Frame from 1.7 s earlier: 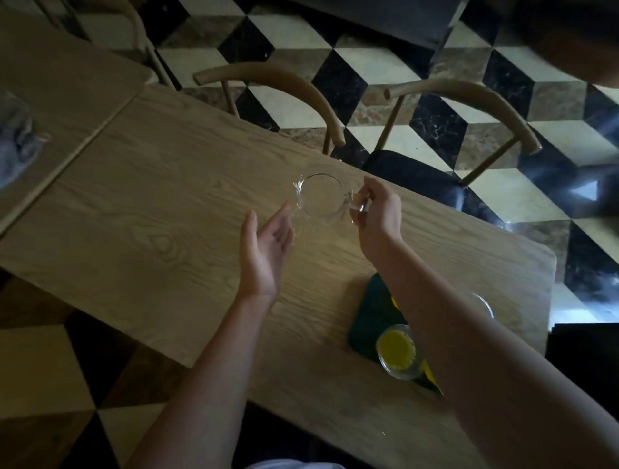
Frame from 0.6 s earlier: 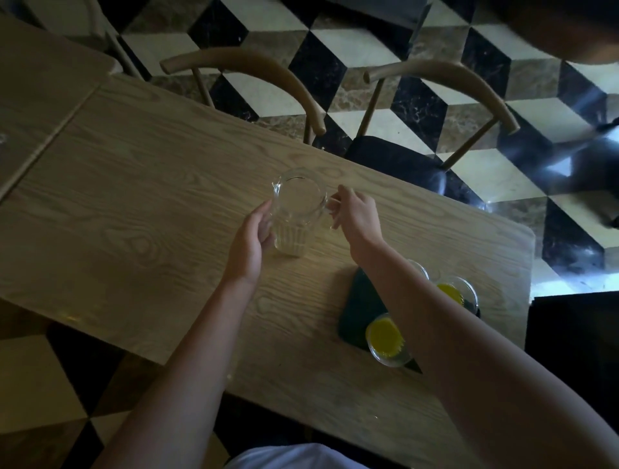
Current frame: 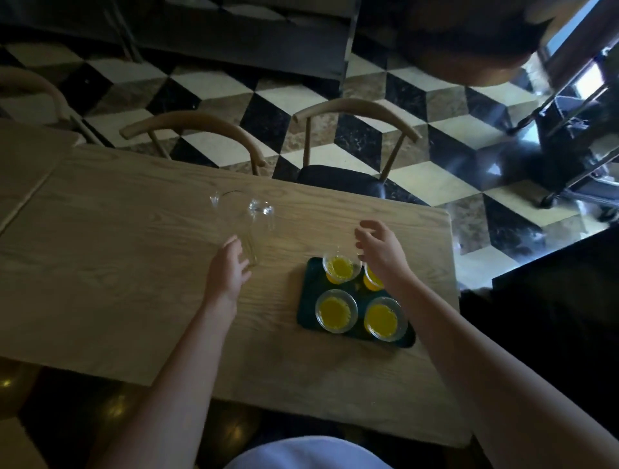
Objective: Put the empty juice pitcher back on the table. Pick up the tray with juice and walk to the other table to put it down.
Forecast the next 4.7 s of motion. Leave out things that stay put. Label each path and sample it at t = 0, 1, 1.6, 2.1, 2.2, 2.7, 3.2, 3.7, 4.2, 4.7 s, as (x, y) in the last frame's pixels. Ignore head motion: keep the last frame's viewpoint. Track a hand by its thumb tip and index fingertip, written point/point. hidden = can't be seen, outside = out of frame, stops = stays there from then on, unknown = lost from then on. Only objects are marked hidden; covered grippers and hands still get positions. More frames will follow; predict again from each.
dark green tray with four cups of juice: (356, 302) (350, 303) (350, 309) (352, 308) (356, 304) (382, 267) (444, 191) (539, 84) outside hidden
left hand: (236, 240)/(234, 237) (302, 288)/(291, 269) (304, 297)/(302, 270) (305, 298)/(304, 270) (307, 295)/(307, 266) (325, 261)/(323, 224) (360, 187)/(386, 147) (413, 42)/(455, 12) unknown
right hand: (357, 228)/(358, 224) (413, 310)/(422, 295) (415, 320)/(418, 294) (420, 329)/(422, 297) (426, 325)/(428, 292) (478, 302)/(477, 261) outside/(609, 193) outside unknown

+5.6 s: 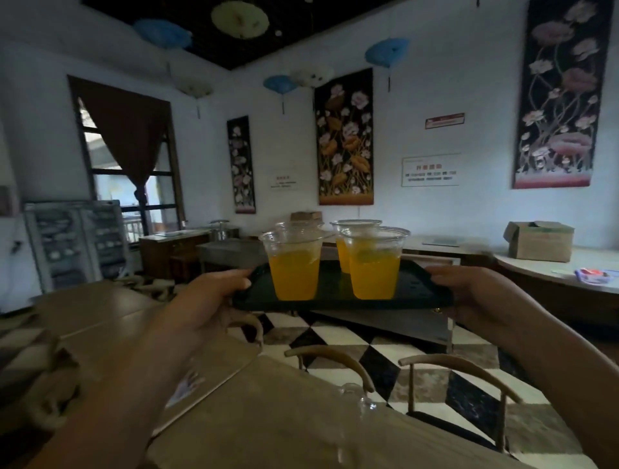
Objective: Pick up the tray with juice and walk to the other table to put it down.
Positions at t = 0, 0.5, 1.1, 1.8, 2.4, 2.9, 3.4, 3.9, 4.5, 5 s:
dark green tray with four cups of juice: (340, 288) (139, 351) outside outside outside outside outside outside outside outside
left hand: (251, 285)/(268, 275) outside outside outside outside outside outside outside outside outside
right hand: (434, 281)/(420, 270) (262, 319)/(250, 308) (36, 337)/(27, 322) outside outside outside outside outside outside outside

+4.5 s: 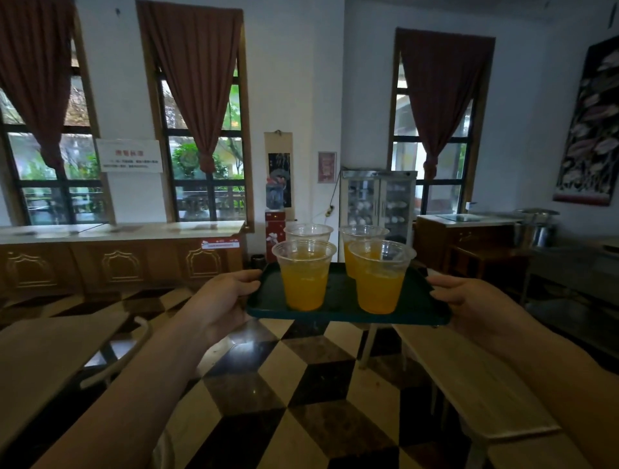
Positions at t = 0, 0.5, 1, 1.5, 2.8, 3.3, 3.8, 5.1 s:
dark green tray with four cups of juice: (344, 295) (344, 251) (350, 239) (354, 221) (416, 193) (436, 200) (455, 208) (487, 264)
left hand: (253, 288)/(263, 275) (287, 248)/(297, 240) (308, 237)/(315, 230) (321, 215)/(327, 212) (394, 189)/(399, 188) (418, 195)/(424, 194) (440, 202)/(445, 200) (468, 258)/(474, 256)
right hand: (435, 296)/(414, 280) (398, 250)/(389, 241) (392, 238)/(389, 232) (386, 223)/(386, 219) (440, 194)/(439, 192) (455, 202)/(456, 199) (472, 211)/(473, 209) (504, 273)/(509, 266)

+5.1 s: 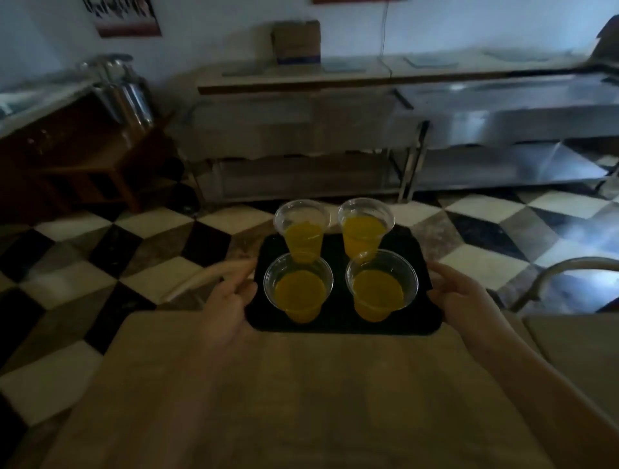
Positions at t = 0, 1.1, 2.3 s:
dark green tray with four cups of juice: (340, 282) (326, 467) (316, 449)
left hand: (256, 285)/(263, 265) outside/(258, 460) (250, 463)/(254, 429)
right hand: (435, 299)/(416, 266) outside/(388, 444) outside/(379, 433)

